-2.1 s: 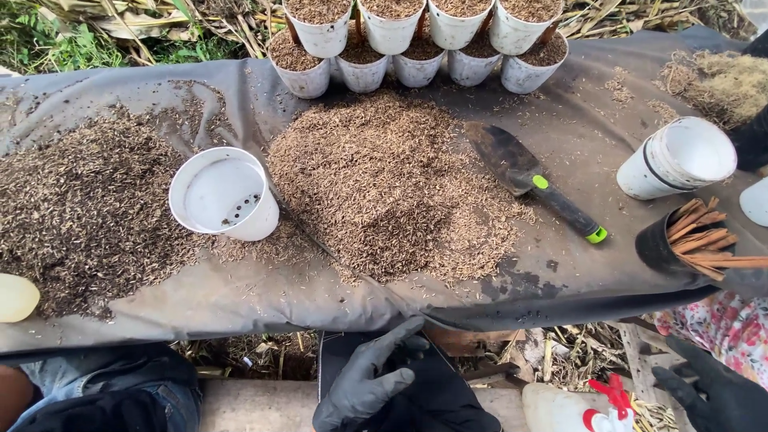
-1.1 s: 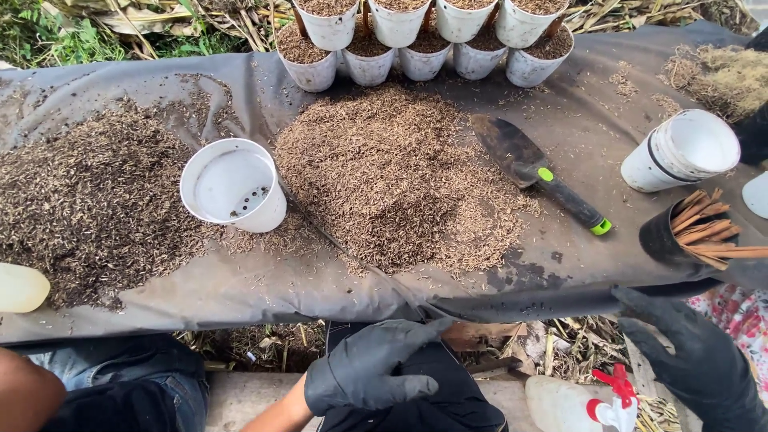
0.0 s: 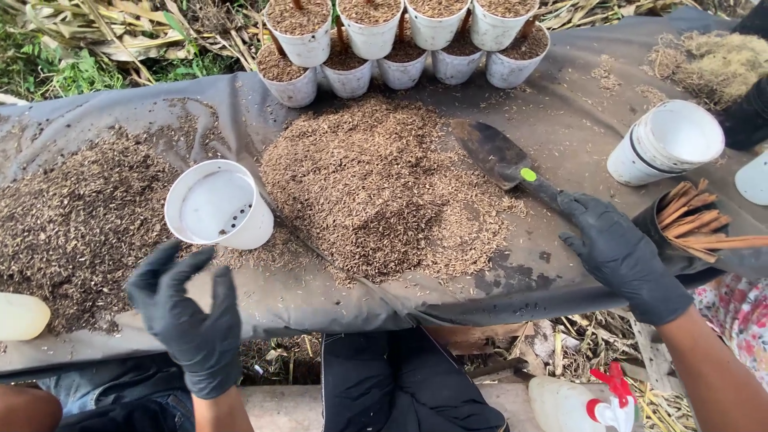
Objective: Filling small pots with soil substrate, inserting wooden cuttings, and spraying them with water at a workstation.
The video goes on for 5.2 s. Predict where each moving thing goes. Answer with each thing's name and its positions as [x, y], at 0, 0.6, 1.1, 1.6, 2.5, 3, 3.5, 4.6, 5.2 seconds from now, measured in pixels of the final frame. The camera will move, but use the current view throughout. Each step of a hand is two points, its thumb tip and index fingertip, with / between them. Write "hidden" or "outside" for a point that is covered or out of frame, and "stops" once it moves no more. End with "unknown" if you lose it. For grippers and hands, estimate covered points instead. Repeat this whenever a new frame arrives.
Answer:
garden trowel with black and green handle: [521, 170] [522, 172] [524, 173] [524, 172] [523, 170] [524, 168] [525, 168] [499, 224] [471, 214]
left hand: [225, 265]/[205, 248] [236, 258]/[140, 244] [205, 343]/[152, 324] [151, 378]/[109, 355] [254, 298]/[237, 263] [256, 296]/[247, 267] [314, 245]/[308, 216] [352, 226]/[347, 189] [416, 208]/[434, 175]
right hand: [561, 234]/[555, 195] [569, 230]/[554, 198] [565, 231]/[556, 198] [571, 228]/[560, 198] [576, 218]/[562, 198] [575, 216]/[564, 203] [556, 204]/[565, 194] [540, 245]/[526, 221] [503, 237]/[490, 206]

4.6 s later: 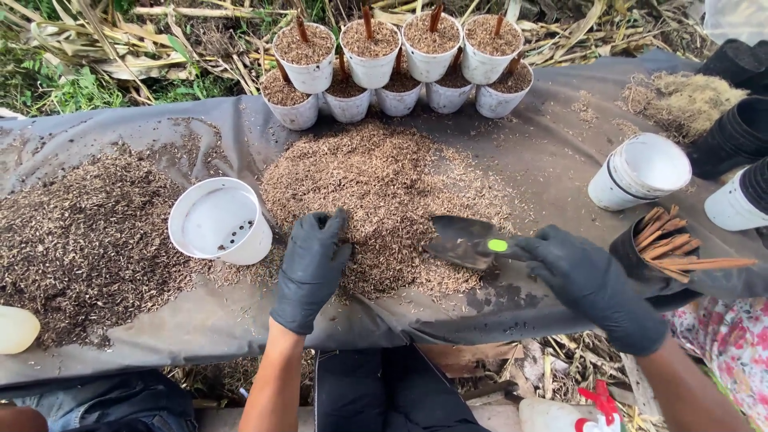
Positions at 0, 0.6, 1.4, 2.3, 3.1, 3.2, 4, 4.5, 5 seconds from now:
garden trowel with black and green handle: [487, 245] [459, 236] [461, 236] [459, 239] [458, 238] [458, 237] [454, 235] [452, 224] [448, 220]
left hand: [346, 245]/[342, 209] [408, 229]/[426, 197] [223, 257]/[214, 237] [187, 279]/[185, 250] [248, 264]/[194, 224] [250, 265]/[183, 223] [248, 260]/[184, 222] [248, 259]/[172, 219] [255, 242]/[166, 203]
right hand: [527, 266]/[513, 242] [491, 258]/[479, 227] [507, 259]/[497, 229] [506, 258]/[496, 233] [503, 265]/[498, 232] [507, 261]/[498, 231] [499, 257]/[491, 230] [501, 231]/[487, 224] [489, 233]/[481, 203]

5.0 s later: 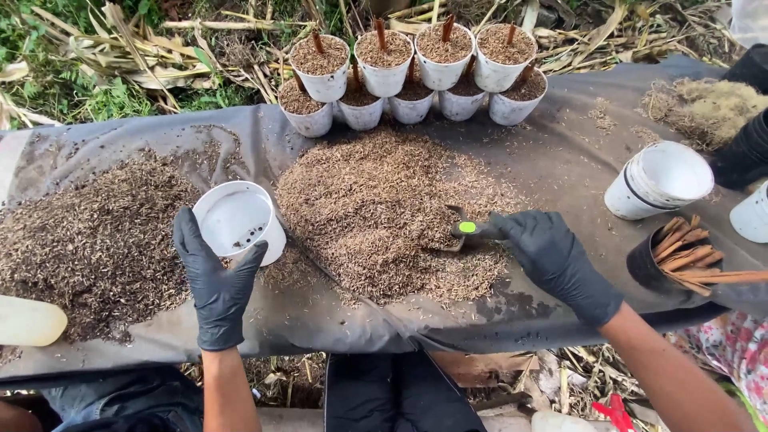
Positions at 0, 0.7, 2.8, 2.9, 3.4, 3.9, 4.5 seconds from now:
white plastic pot: [238, 222] [240, 223] [339, 178] [316, 173] [331, 175] [374, 171] [345, 168]
garden trowel with black and green handle: [460, 228] [464, 231] [521, 150] [525, 183] [444, 208] [448, 209] [442, 204]
left hand: [269, 246]/[187, 207] [263, 240]/[184, 213] [373, 202]/[280, 148] [354, 196]/[258, 148] [363, 196]/[282, 141] [398, 197]/[323, 132] [373, 184]/[292, 127]
right hand: [502, 242]/[493, 211] [493, 243]/[484, 215] [612, 163]/[547, 115] [582, 166]/[555, 149] [474, 220]/[468, 204] [474, 220]/[468, 202] [466, 207]/[463, 198]

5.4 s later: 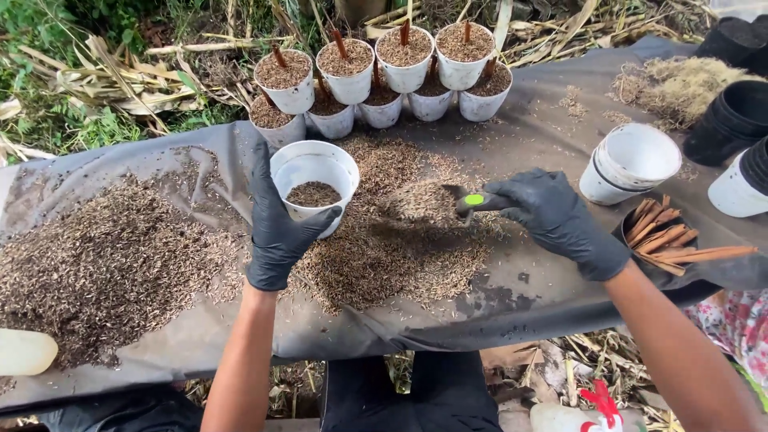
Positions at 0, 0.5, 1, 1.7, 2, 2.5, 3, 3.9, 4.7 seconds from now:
white plastic pot: [313, 184] [355, 183] [360, 190] [268, 203] [254, 223] [231, 233] [222, 232] [209, 236] [213, 234]
garden trowel with black and green handle: [464, 202] [470, 145] [397, 140] [461, 134] [416, 127] [396, 129] [371, 132] [375, 143] [393, 142]
left hand: [339, 205]/[251, 137] [394, 201]/[303, 123] [388, 210]/[303, 141] [298, 222]/[180, 174] [278, 243]/[162, 192] [253, 258]/[148, 212] [245, 261]/[140, 216] [227, 264]/[132, 221] [229, 258]/[133, 220]
right hand: [498, 212]/[493, 189] [509, 149]/[505, 136] [392, 114]/[432, 131] [482, 142]/[489, 142] [444, 131]/[443, 132] [430, 117]/[434, 129] [403, 125]/[410, 133] [388, 133]/[395, 136] [430, 137]/[423, 141]

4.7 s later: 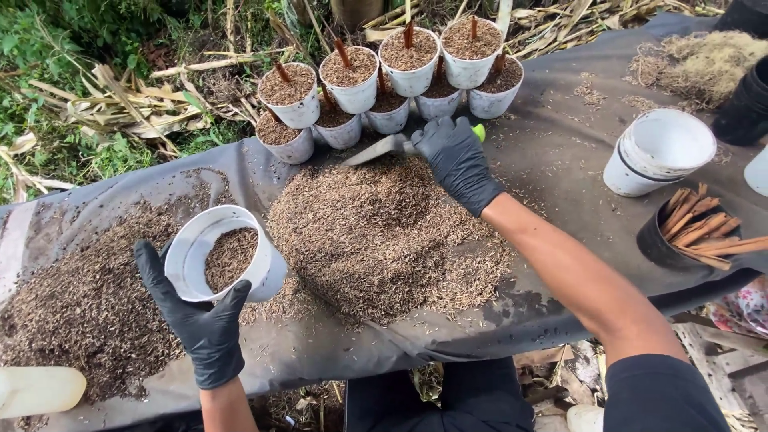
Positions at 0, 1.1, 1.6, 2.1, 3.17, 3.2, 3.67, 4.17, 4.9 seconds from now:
white plastic pot: [224, 256] [216, 263] [221, 263] [217, 263] [209, 268] [208, 268] [205, 273] [210, 284] [210, 286]
garden trowel with black and green handle: [400, 144] [372, 141] [350, 150] [343, 147] [333, 168] [336, 160] [351, 168] [340, 148] [353, 150]
left hand: [243, 279]/[143, 249] [233, 292]/[132, 261] [240, 294]/[142, 257] [236, 297]/[138, 256] [231, 303]/[130, 259] [230, 303]/[129, 261] [225, 304]/[126, 265] [230, 317]/[133, 277] [230, 318]/[138, 278]
right hand: [438, 135]/[431, 140] [391, 137]/[398, 135] [375, 143]/[381, 142] [387, 137]/[380, 133] [345, 163]/[357, 152] [354, 152]/[359, 143] [372, 151]/[379, 157] [358, 139]/[370, 144] [375, 137]/[386, 144]

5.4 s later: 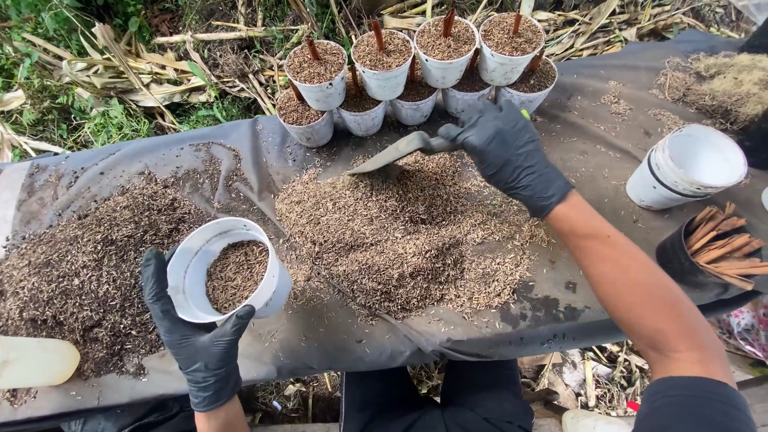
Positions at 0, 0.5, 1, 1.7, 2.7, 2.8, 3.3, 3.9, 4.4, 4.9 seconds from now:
white plastic pot: [228, 271] [246, 282] [259, 278] [231, 292] [217, 313] [218, 327] [197, 349] [185, 408] [230, 364] [273, 334]
garden trowel with black and green handle: [420, 144] [450, 125] [453, 154] [470, 135] [457, 126] [443, 145] [423, 130] [438, 133] [509, 150] [553, 173]
left hand: [248, 306]/[154, 258] [262, 315]/[176, 266] [274, 310]/[190, 261] [250, 326]/[158, 281] [240, 355]/[127, 312] [239, 364]/[127, 318] [241, 381]/[99, 345] [85, 416]/[138, 362] [269, 401]/[136, 359] [293, 377]/[197, 316]
right hand: [443, 133]/[459, 130] [463, 119]/[485, 133] [469, 152]/[473, 146] [486, 141]/[503, 148] [467, 135]/[490, 144] [463, 139]/[468, 139] [432, 134]/[444, 125] [454, 138]/[474, 131] [539, 169]/[538, 156] [575, 194]/[582, 182]

